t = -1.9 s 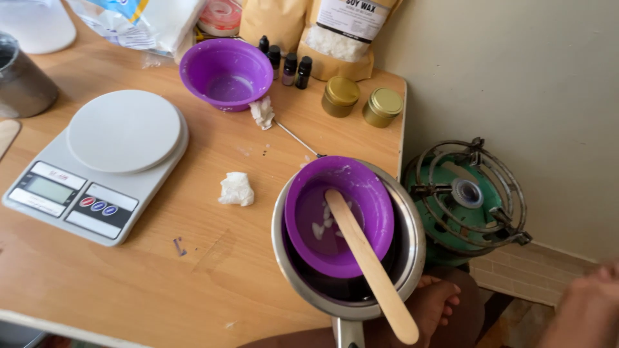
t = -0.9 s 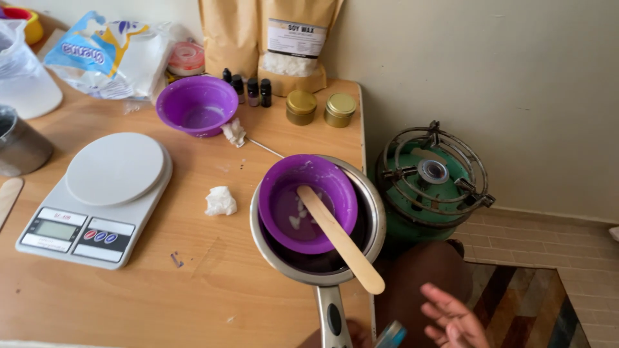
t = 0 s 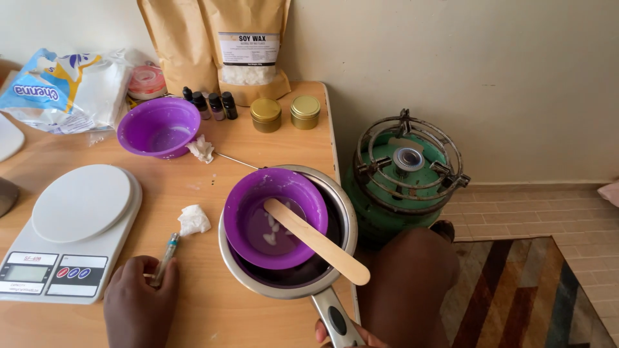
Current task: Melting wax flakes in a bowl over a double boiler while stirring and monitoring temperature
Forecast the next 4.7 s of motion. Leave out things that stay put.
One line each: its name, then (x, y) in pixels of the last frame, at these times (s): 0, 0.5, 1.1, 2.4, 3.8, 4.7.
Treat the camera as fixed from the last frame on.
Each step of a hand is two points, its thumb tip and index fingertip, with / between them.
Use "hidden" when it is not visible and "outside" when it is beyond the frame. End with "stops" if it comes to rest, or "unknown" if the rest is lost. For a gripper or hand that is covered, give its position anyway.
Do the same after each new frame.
steel saucepan: (339, 206) (373, 189) (445, 131) (414, 128) (416, 132) (424, 144)
purple bowl with wax flakes: (312, 196) (359, 177) (435, 116) (400, 108) (402, 107) (414, 120)
wooden stirring stick: (343, 224) (395, 198) (447, 128) (400, 120) (397, 120) (409, 143)
left hand: (170, 264)/(155, 269) (282, 291)/(248, 246) (325, 265)/(288, 208) (317, 252)/(281, 200) (315, 250)/(281, 201) (262, 227)/(248, 199)

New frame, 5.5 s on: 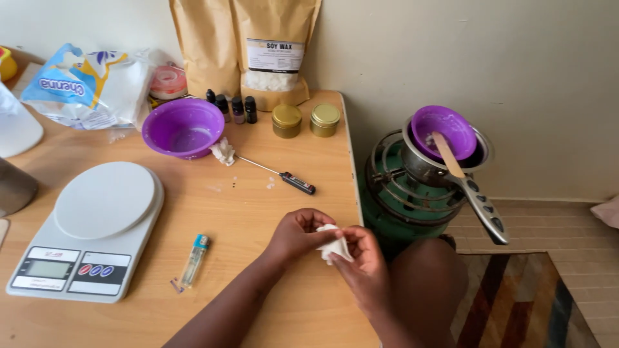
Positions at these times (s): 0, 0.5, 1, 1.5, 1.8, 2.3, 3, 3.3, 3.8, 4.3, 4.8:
steel saucepan: (443, 158) (443, 158) (443, 158) (443, 158) (443, 158) (443, 158) (444, 152) (445, 145) (466, 112) (480, 114) (451, 125)
purple bowl with wax flakes: (444, 133) (444, 133) (444, 133) (444, 133) (444, 133) (444, 133) (437, 136) (444, 125) (472, 94) (485, 99) (458, 111)
wooden stirring stick: (448, 155) (448, 155) (448, 155) (448, 155) (448, 155) (448, 155) (423, 154) (422, 141) (444, 113) (468, 119) (441, 128)
white paper tissue: (334, 244) (337, 237) (340, 234) (339, 230) (317, 233) (316, 235) (331, 224) (330, 224) (324, 225) (330, 229) (329, 227)
left hand: (339, 231)/(334, 227) (343, 243)/(341, 212) (339, 243)/(341, 218) (313, 218)/(312, 203) (290, 209)/(290, 204) (304, 216)/(309, 215) (319, 214)/(316, 218) (318, 209)/(314, 214) (311, 210)/(309, 209) (314, 214)/(313, 214) (316, 213)/(314, 213)
right hand: (334, 252)/(343, 233) (364, 239)/(356, 244) (367, 244)/(357, 241) (385, 239)/(381, 241) (360, 248)/(370, 228) (334, 218)/(334, 214) (435, 198)/(435, 198) (448, 202)/(449, 200) (482, 187)/(478, 187) (508, 188)/(503, 189) (480, 188)/(476, 190)

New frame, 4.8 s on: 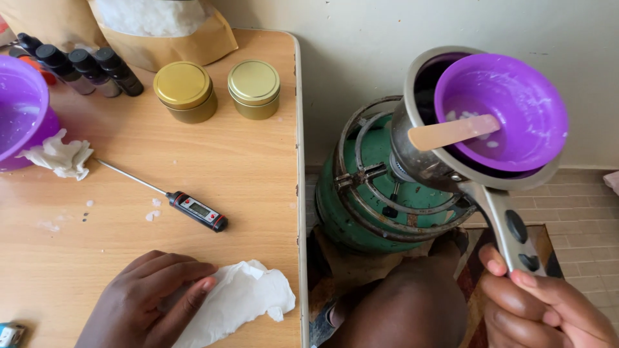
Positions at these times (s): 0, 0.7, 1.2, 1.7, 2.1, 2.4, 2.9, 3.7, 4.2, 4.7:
steel saucepan: (474, 130) (439, 140) (439, 140) (444, 139) (439, 140) (440, 141) (441, 140) (454, 138) (447, 137) (446, 138)
purple bowl with wax flakes: (501, 112) (452, 117) (448, 117) (455, 116) (450, 118) (450, 120) (452, 118) stops
wooden stirring stick: (453, 131) (414, 135) (410, 136) (417, 137) (415, 141) (416, 144) (417, 143) (422, 141) (416, 139) (417, 138)
right hand: (514, 274)/(504, 272) (476, 263)/(468, 259) (473, 267)/(464, 262) (477, 268)/(467, 265) (475, 268)/(466, 264) (476, 269)/(468, 265) (476, 270)/(467, 267) (486, 263)/(475, 261) (474, 264)/(466, 259) (479, 265)/(466, 257)

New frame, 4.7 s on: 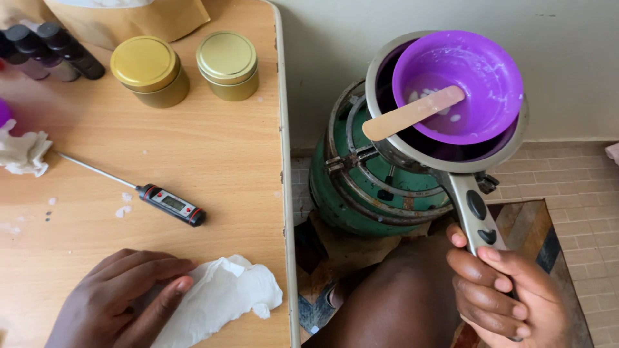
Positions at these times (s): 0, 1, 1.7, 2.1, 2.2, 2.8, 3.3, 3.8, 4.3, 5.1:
white paper tissue: (222, 297) (219, 298) (210, 309) (208, 315) (206, 317) (198, 329) (202, 328) (197, 328) (196, 321) (199, 329)
left hand: (185, 285)/(193, 267) (186, 284)/(196, 269) (181, 285)/(191, 281) (178, 282)/(185, 285) (178, 282)/(184, 286) (168, 289)/(172, 300) (168, 291)/(171, 299) (163, 281)/(169, 292) (164, 275)/(172, 288) (187, 335)/(178, 305)
right hand: (483, 252)/(469, 244) (496, 251)/(448, 229) (499, 254)/(440, 235) (426, 253)/(411, 238) (407, 255)/(394, 246) (359, 231)/(377, 207) (362, 198)/(402, 205) (390, 198)/(398, 200) (397, 197)/(412, 194) (358, 189)/(396, 195)

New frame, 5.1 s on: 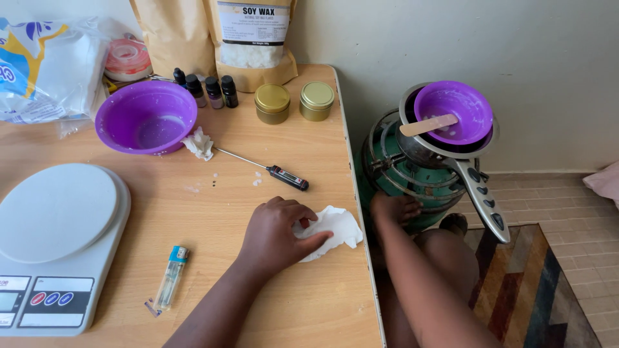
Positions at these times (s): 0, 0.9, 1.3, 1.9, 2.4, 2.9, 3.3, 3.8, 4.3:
white paper tissue: (329, 231) (319, 272) (326, 282) (326, 279) (308, 274) (312, 268) (302, 269) (301, 262) (324, 278)
left hand: (325, 231)/(314, 221) (325, 241)/(329, 241) (319, 244)/(319, 245) (326, 253)/(320, 243) (349, 258)/(336, 213) (338, 266)/(307, 219) (315, 272)/(295, 226) (313, 271)/(293, 224) (367, 213)/(339, 190)
right hand: (386, 193)/(415, 198) (351, 291)/(347, 289) (372, 319)/(362, 319) (284, 340)/(274, 329) (313, 284)/(311, 238) (316, 278)/(312, 236) (305, 280)/(301, 236) (311, 283)/(316, 239) (348, 287)/(358, 243)

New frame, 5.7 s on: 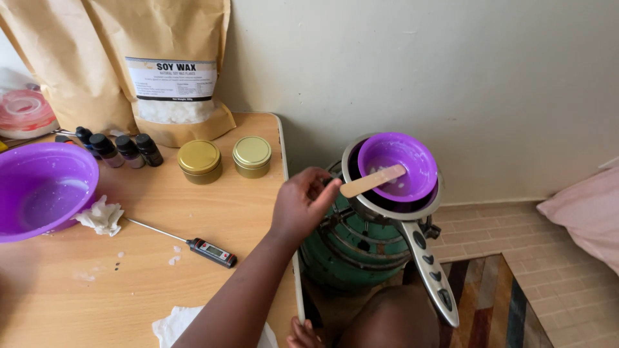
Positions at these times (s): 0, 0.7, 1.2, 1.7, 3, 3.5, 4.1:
wooden stirring stick: (372, 181) (380, 184) (443, 197) (502, 219) (466, 202) (465, 182) (492, 160)
white paper tissue: (198, 331) (198, 331) (198, 331) (198, 331) outside (190, 345) (190, 345)
left hand: (338, 183)/(333, 184) (342, 193)/(347, 186) (343, 174)/(348, 177) (330, 175)/(347, 180) outside/(267, 295) (338, 153)/(341, 143) (344, 166)/(344, 163)

